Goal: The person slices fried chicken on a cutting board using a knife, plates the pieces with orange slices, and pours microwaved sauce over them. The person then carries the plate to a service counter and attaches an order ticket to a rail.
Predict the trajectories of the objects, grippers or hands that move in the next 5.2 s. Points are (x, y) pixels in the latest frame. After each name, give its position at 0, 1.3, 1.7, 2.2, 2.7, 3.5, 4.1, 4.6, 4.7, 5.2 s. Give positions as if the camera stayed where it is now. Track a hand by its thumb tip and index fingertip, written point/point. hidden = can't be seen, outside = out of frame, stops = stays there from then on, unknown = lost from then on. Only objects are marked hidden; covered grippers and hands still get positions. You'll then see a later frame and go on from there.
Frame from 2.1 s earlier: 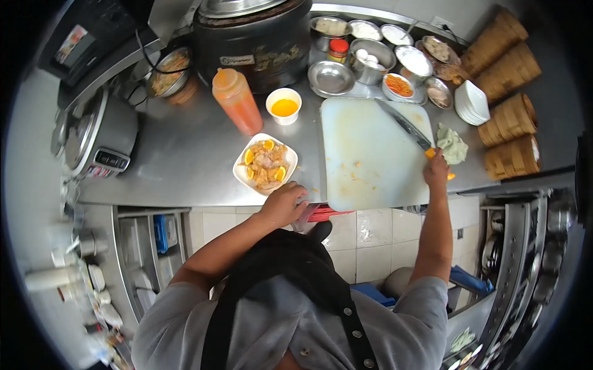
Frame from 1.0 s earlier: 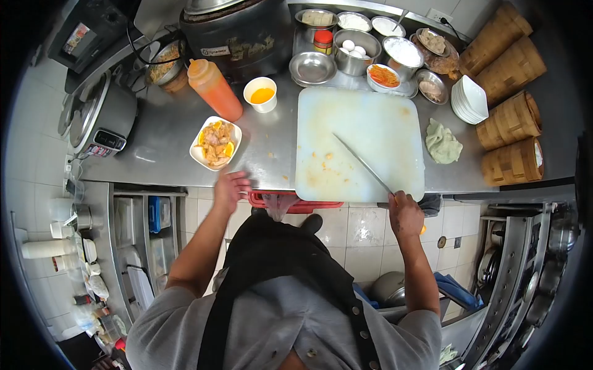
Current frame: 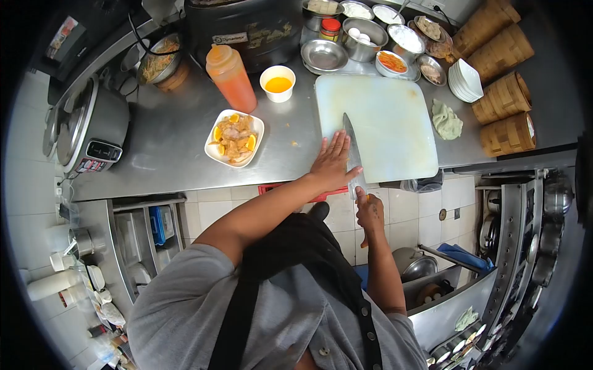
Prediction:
knife with orange handle: (355, 166) (417, 179) (399, 221) (407, 257) (418, 279) (463, 276) (455, 239) (443, 239) (450, 241) (475, 184)
light green cloth: (446, 120) (446, 120) (446, 120) (446, 120) (446, 120) (459, 126) (332, 100) (371, 171) (400, 208) (458, 208)
left hand: (359, 169)/(346, 136) (320, 172)/(320, 153) (317, 181)/(321, 168) (315, 191)/(316, 189) (403, 228)/(403, 224) (458, 127)/(460, 120) (327, 112)/(327, 98) (367, 180)/(373, 169) (399, 204)/(400, 196) (472, 216)/(470, 208)
right hand: (360, 187)/(358, 205) (411, 186)/(416, 184) (394, 240)/(396, 235) (385, 277)/(394, 270) (398, 294)/(405, 287) (447, 291)/(453, 288) (439, 262)/(448, 255) (423, 267)/(434, 259) (429, 266)/(440, 259) (451, 237)/(463, 232)

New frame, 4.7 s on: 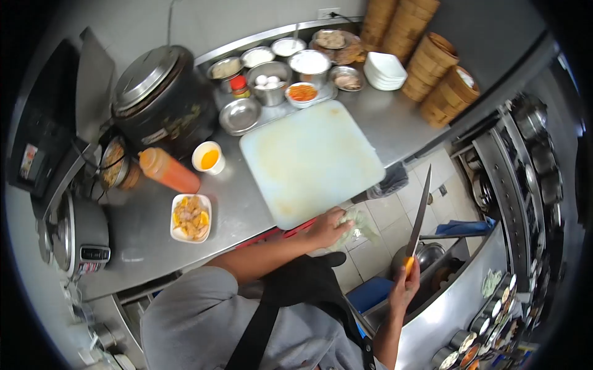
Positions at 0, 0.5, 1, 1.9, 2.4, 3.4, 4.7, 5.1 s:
knife with orange handle: (416, 235) (418, 169) (383, 202) (322, 141) stops
light green cloth: (356, 225) (420, 200) (311, 157) (374, 260) (418, 294) (432, 343) (464, 309) (438, 348)
light green cloth: (491, 283) (491, 283) (491, 283) (491, 283) (491, 283) (491, 283) (512, 263) (492, 272)
left hand: (349, 224)/(349, 215) (429, 201)/(426, 194) (306, 146)/(311, 142) (368, 211)/(390, 230) (381, 275)/(400, 254) (481, 301)/(489, 300) (515, 266)/(520, 258) (466, 272)/(470, 265)
right hand: (404, 267)/(414, 255) (414, 232)/(425, 222) (386, 239)/(395, 229) (380, 273)/(394, 263) (411, 275)/(411, 277) (416, 339)/(424, 346) (448, 308)/(453, 312) (415, 348)/(429, 354)

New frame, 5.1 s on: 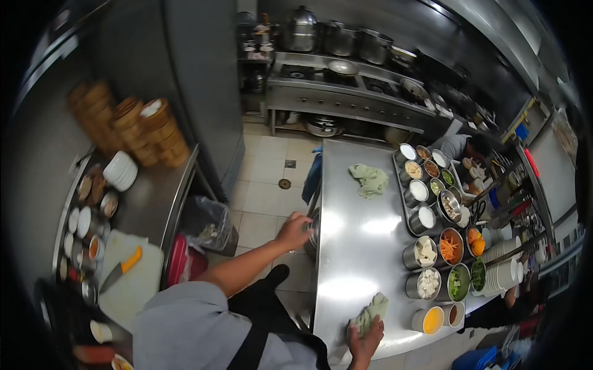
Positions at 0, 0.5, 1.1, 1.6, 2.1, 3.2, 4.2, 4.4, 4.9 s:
light green cloth: (369, 316) (355, 323) (255, 194) (148, 197) (164, 161) hidden hidden hidden hidden
pale pink rag: hidden hidden hidden hidden (264, 36) (266, 28) (240, 17) (233, 16) (224, 13)
left hand: (311, 232)/(309, 222) (213, 272)/(210, 268) (212, 206)/(219, 190) (154, 204)/(142, 205) (237, 145)/(235, 139) (263, 56)/(256, 56) (248, 43)/(248, 43) (238, 44)/(237, 43) (228, 30)/(224, 29)
right hand: (354, 329)/(380, 318) (357, 319)/(378, 311) (283, 203)/(304, 189) (331, 174)/(340, 169) (316, 127)/(322, 122) (304, 62)/(305, 62) (255, 48)/(250, 49) (244, 48)/(241, 51) (230, 33)/(227, 35)

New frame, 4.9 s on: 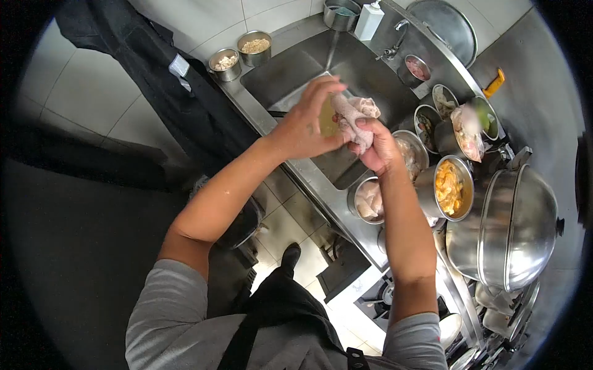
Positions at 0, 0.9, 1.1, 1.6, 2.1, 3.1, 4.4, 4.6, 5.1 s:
pale pink rag: (356, 120) (354, 99) (360, 117) (426, 204) (460, 270) (421, 313) outside outside outside
left hand: (352, 127)/(345, 83) (359, 125)/(368, 108) (357, 121)/(358, 113) (357, 134)/(360, 125) (332, 165)/(336, 141) (283, 320)/(281, 314) (264, 352)/(265, 347) (264, 348)/(265, 343) (311, 355)/(312, 349)
right hand: (360, 121)/(347, 113) (352, 132)/(352, 128) (354, 133)/(357, 128) (365, 130)/(365, 124) (417, 269)/(430, 236) (392, 254)/(400, 245) (355, 329)/(360, 322) (396, 351)/(402, 349) (394, 355)/(399, 352)

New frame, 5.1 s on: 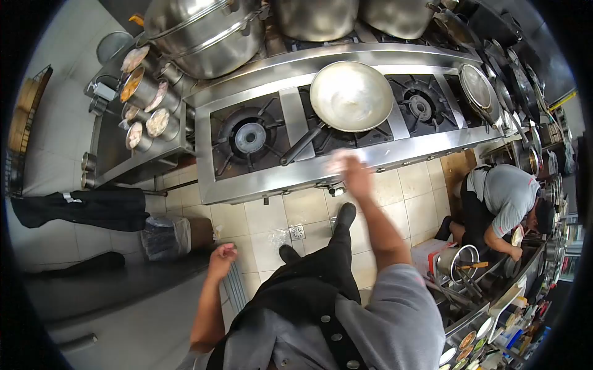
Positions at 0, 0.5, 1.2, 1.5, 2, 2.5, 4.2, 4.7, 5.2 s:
pale pink rag: (343, 162) (401, 139) (336, 75) (277, 85) (365, 65) (405, 70) (423, 51) (402, 62) (442, 60)
silver frying pan with black handle: (350, 97) (350, 97) (245, 139) (203, 166) (255, 123) (341, 90) (347, 77) (361, 77) (415, 65)
left hand: (235, 252)/(233, 248) (308, 159)/(291, 143) (264, 255)/(262, 264) (243, 271)/(241, 281) (241, 223)/(236, 229) (314, 188)/(307, 193) (332, 185)/(329, 191) (335, 179)/(328, 185) (374, 155)/(367, 158)
right hand: (348, 168)/(348, 159) (404, 150)/(400, 139) (333, 77)/(333, 76) (271, 90)/(269, 88) (370, 64)/(367, 64) (412, 66)/(412, 67) (424, 51)/(421, 50) (405, 62)/(403, 62) (446, 55)/(448, 56)

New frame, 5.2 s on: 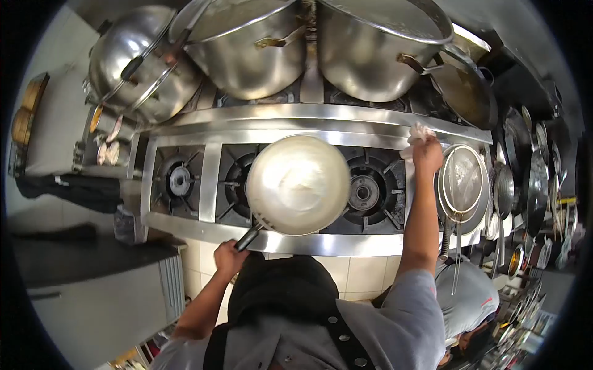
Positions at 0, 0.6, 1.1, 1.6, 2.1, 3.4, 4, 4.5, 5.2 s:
pale pink rag: (417, 140) (186, 192) (122, 242) (154, 340) outside hidden outside stops
silver frying pan with black handle: (297, 185) (321, 218) (205, 309) hidden hidden hidden hidden hidden hidden
left hand: (246, 252)/(238, 251) (325, 259)/(316, 254) (168, 326)/(169, 325) (173, 366)/(177, 365) outside outside outside unknown
right hand: (420, 139)/(426, 139) (207, 179)/(207, 162) (123, 232)/(121, 221) (150, 337)/(147, 336) outside unknown

